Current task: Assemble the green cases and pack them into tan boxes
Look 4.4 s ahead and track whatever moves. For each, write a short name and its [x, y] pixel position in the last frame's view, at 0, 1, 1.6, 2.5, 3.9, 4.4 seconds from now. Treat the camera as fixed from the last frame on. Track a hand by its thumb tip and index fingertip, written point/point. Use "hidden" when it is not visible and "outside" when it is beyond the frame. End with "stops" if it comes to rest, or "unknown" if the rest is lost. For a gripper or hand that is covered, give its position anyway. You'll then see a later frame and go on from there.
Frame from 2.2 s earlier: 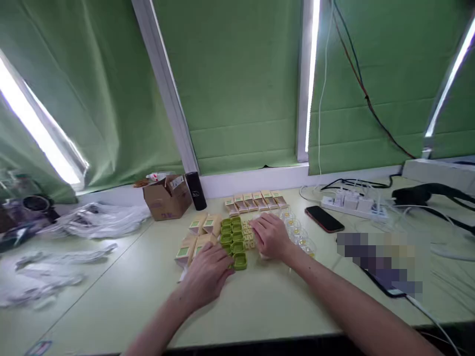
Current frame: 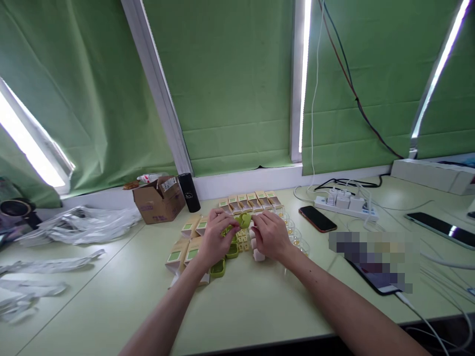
green plastic case: [243, 222] [243, 225] [244, 223] [226, 218] stops
left hand: [238, 225]/[239, 229] [237, 229]/[240, 230] [238, 233]/[235, 219] [227, 226]/[226, 215] stops
right hand: [254, 226]/[249, 222] [246, 232]/[246, 216] [245, 232]/[247, 218] [253, 229]/[248, 223] [251, 257]/[248, 261] [247, 245]/[241, 250]

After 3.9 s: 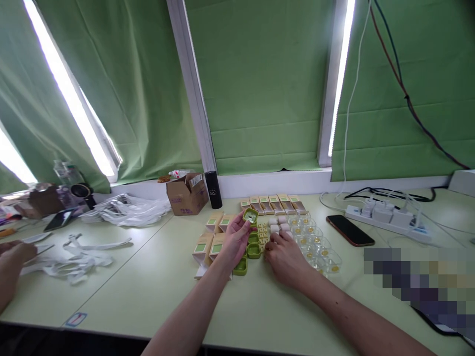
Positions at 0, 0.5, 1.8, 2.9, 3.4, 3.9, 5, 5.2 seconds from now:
green plastic case: [250, 216] [252, 217] [265, 229] [266, 233] [262, 226] [268, 229] stops
small yellow insert: hidden [264, 245] [267, 229] [269, 233] hidden hidden hidden hidden
left hand: [251, 222]/[248, 212] [253, 223]/[249, 210] [263, 232]/[268, 223] [266, 237]/[274, 234] [264, 229]/[263, 220] [259, 229]/[261, 228] [261, 229]/[260, 232] [262, 229]/[260, 232]
right hand: [274, 259]/[270, 262] [271, 246]/[264, 249] [274, 229]/[269, 229] [272, 234]/[269, 235] [271, 237]/[270, 217] [272, 235]/[269, 221] stops

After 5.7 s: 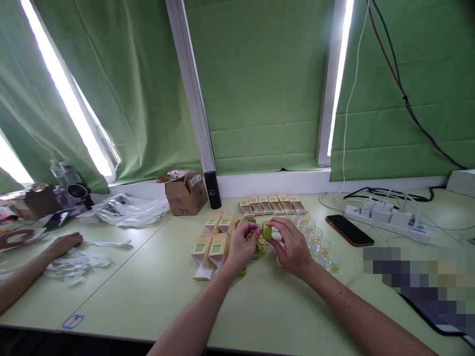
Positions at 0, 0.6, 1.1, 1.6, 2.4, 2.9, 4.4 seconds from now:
left hand: [260, 229]/[259, 231] [259, 228]/[258, 231] [259, 228]/[257, 231] [248, 223]/[248, 220] [262, 235]/[264, 222] [263, 236]/[265, 221] [264, 233]/[261, 223]

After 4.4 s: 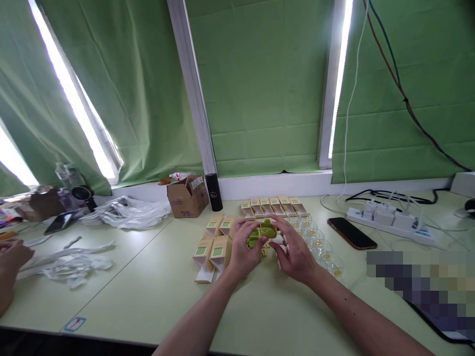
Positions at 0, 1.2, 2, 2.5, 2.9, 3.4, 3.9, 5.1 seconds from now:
green plastic case: [268, 231] [269, 236] [251, 219] [252, 218] [251, 219] [252, 220] [256, 224] [264, 229]
white rounded piece: hidden [284, 263] [284, 263] [282, 263] [274, 224] [274, 222] [273, 226] [271, 230]
left hand: [265, 235]/[263, 226] [263, 242]/[270, 227] [251, 224]/[245, 215] [252, 226]/[245, 214] [253, 226]/[246, 213] [254, 226]/[249, 213] [257, 228]/[257, 217] [266, 234]/[262, 227]
right hand: [275, 243]/[270, 224] [276, 237]/[272, 220] [287, 235]/[283, 241] [288, 265]/[284, 258] [278, 225]/[273, 222] [275, 228]/[276, 217] [271, 227]/[272, 217] [269, 228]/[267, 226]

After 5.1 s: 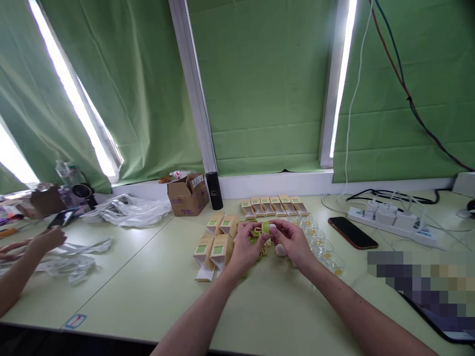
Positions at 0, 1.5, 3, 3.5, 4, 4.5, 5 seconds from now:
green plastic case: [265, 228] [262, 229] [262, 232] [262, 231] [268, 228] [269, 232] [257, 220]
white rounded piece: [272, 229] [267, 233] [266, 233] [265, 232] [271, 222] [267, 223] [263, 223]
left hand: [266, 233]/[262, 226] [269, 232]/[268, 222] [273, 234]/[271, 226] [271, 232]/[270, 223] [260, 230]/[258, 215] [265, 239]/[270, 225] [258, 222]/[260, 228]
right hand: [269, 227]/[268, 225] [272, 236]/[262, 227] [272, 238]/[264, 228] [271, 240]/[265, 224] [273, 230]/[275, 221] [274, 225]/[274, 230] [291, 216]/[291, 222]

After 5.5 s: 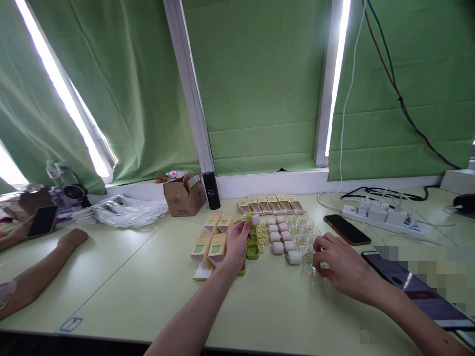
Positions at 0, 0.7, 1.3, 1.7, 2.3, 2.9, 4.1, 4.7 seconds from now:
green plastic case: [249, 218] [243, 216] [244, 217] [250, 218] [256, 225] [260, 225] [264, 225] [276, 222]
white rounded piece: [255, 220] [249, 217] [251, 219] [256, 222] [261, 227] [265, 231] hidden hidden
clear plastic cover: [312, 267] [267, 226] [266, 231] [267, 232] [268, 232] [267, 232] [264, 236] [273, 234]
left hand: [250, 219]/[253, 226] [244, 217]/[248, 225] [247, 218]/[250, 222] [252, 220]/[253, 220] [258, 224]/[258, 226] [261, 226]/[259, 229] [262, 229]/[259, 223] [252, 224]/[253, 220]
right hand: [324, 266]/[320, 273] [271, 225]/[269, 218] [261, 239]/[266, 223] [264, 232]/[268, 223] [267, 230]/[270, 225] [267, 230]/[270, 225] [266, 232]/[265, 220] [281, 222]/[277, 226]

